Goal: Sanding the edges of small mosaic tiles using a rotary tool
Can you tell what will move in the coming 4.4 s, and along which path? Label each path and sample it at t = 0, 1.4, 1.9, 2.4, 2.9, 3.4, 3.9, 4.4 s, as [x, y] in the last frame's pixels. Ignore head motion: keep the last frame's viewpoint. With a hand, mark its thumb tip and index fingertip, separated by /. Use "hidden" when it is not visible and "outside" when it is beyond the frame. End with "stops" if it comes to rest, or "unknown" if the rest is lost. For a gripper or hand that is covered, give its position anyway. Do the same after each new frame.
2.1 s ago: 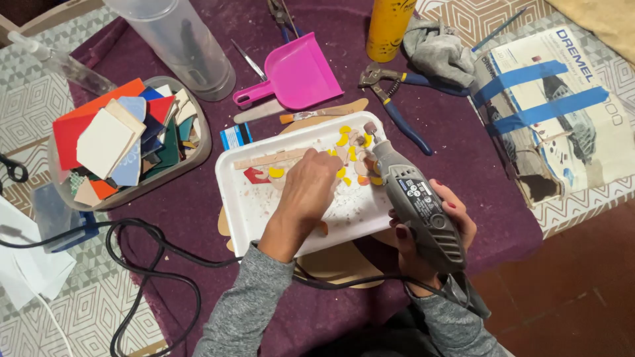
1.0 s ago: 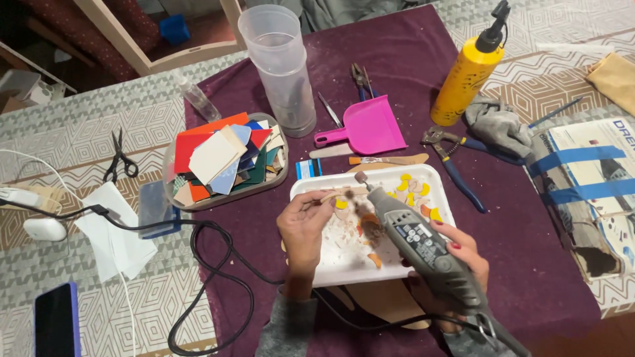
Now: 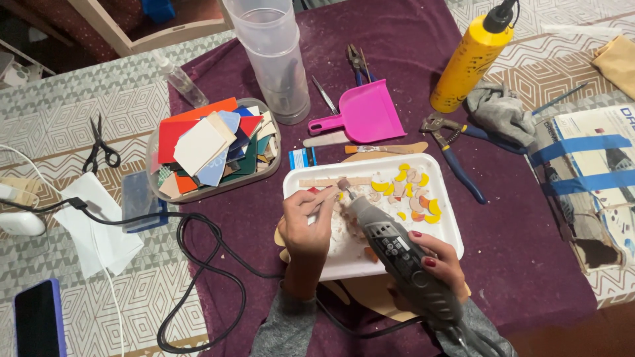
left hand: [334, 195]/[315, 199] [333, 194]/[321, 202] [330, 191]/[317, 205] [330, 195]/[320, 206] [330, 193]/[320, 206] [329, 195]/[318, 215] [323, 194]/[311, 215] [324, 196]/[316, 215]

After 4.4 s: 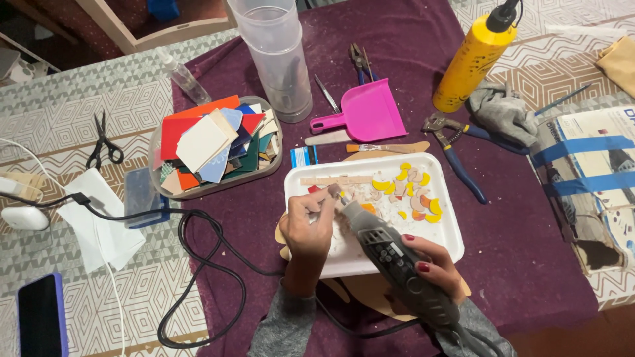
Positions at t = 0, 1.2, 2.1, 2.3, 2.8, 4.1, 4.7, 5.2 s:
grey Dremel rotary tool: [397, 266] [408, 262] [398, 267] [400, 260] [396, 263] [396, 261] [383, 269] [392, 268]
right hand: [386, 299]/[422, 268] [397, 294]/[434, 265] [386, 299]/[424, 276] [387, 297]/[424, 266] [382, 296]/[418, 269] [384, 297]/[417, 270] [375, 301]/[401, 279] [380, 298]/[412, 277]

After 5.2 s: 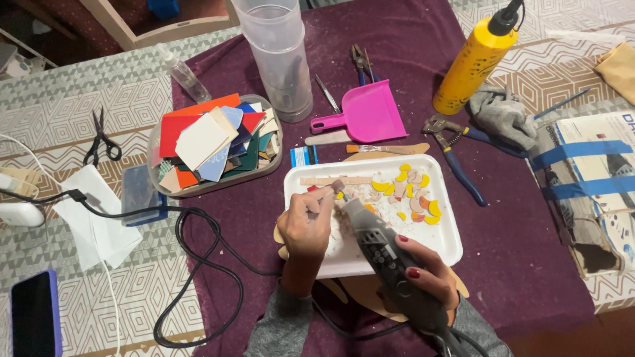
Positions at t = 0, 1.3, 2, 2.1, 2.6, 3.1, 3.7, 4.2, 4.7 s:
grey Dremel rotary tool: [393, 267] [383, 272] [382, 272] [393, 265] [409, 252] [407, 251] [403, 257] [389, 264] [388, 265]
small yellow crescent mosaic tile: [326, 194] [325, 197] [326, 196] [329, 194] [322, 184] [327, 187] [336, 186] [329, 192] [330, 192]
left hand: [325, 193]/[315, 214] [333, 192]/[316, 215] [321, 196]/[315, 217] [332, 193]/[316, 217] [319, 190]/[320, 170] [335, 193]/[330, 179] [336, 192]/[331, 184] [337, 192]/[332, 189] [335, 192]/[333, 190]
right hand: [381, 297]/[413, 276] [373, 302]/[406, 284] [371, 300]/[403, 284] [378, 293]/[413, 273] [390, 274]/[428, 261] [391, 280]/[426, 257] [386, 285]/[422, 265] [374, 290]/[406, 272] [374, 291]/[405, 275]

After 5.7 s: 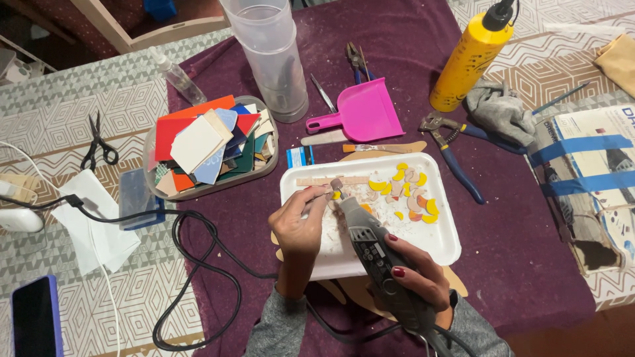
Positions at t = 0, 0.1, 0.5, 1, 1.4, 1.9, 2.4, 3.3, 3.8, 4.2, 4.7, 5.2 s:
grey Dremel rotary tool: [382, 266] [382, 266] [383, 268] [381, 267] [380, 267] [388, 265] [378, 265] [379, 267] [379, 265] [383, 255] [386, 259] [397, 252]
right hand: [369, 292]/[397, 274] [368, 290]/[400, 275] [372, 296]/[400, 277] [370, 295]/[395, 275] [370, 294]/[396, 275] [371, 291]/[409, 278] [367, 291]/[392, 272] [368, 292]/[392, 273] [368, 291]/[391, 271] [368, 282]/[394, 257] [371, 288]/[401, 263] [381, 281]/[411, 254]

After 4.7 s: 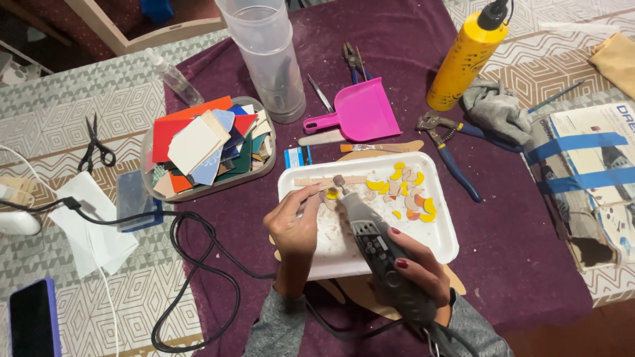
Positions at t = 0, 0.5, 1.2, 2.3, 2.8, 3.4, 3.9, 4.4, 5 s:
grey Dremel rotary tool: [385, 259] [396, 252] [387, 255] [384, 255] [392, 253] [395, 249] [397, 249] [391, 254] [387, 257]
right hand: [371, 288]/[400, 263] [380, 280]/[411, 254] [374, 281]/[402, 260] [373, 284]/[398, 259] [377, 281]/[405, 252] [380, 279]/[409, 250] [382, 281]/[412, 251] [378, 287]/[408, 258] [374, 284]/[403, 260]

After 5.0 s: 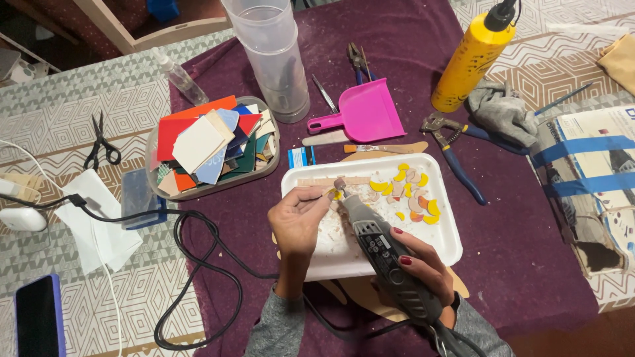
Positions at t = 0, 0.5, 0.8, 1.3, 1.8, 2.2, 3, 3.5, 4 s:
grey Dremel rotary tool: [388, 259] [386, 260] [385, 261] [381, 265] [396, 257] [472, 254] [492, 253] [496, 250] [489, 248]
left hand: [333, 195]/[326, 193] [331, 194]/[325, 194] [331, 194]/[325, 194] [331, 198]/[326, 194] [328, 196]/[318, 186] [319, 189]/[314, 177] [383, 187]/[385, 185] [391, 180]/[378, 191] [396, 187]/[404, 178]
right hand: [374, 285]/[404, 262] [372, 288]/[400, 264] [370, 289]/[399, 265] [368, 294]/[396, 270] [382, 287]/[409, 258] [462, 286]/[506, 266] [477, 280]/[526, 264] [485, 275]/[530, 261] [477, 276]/[519, 258]

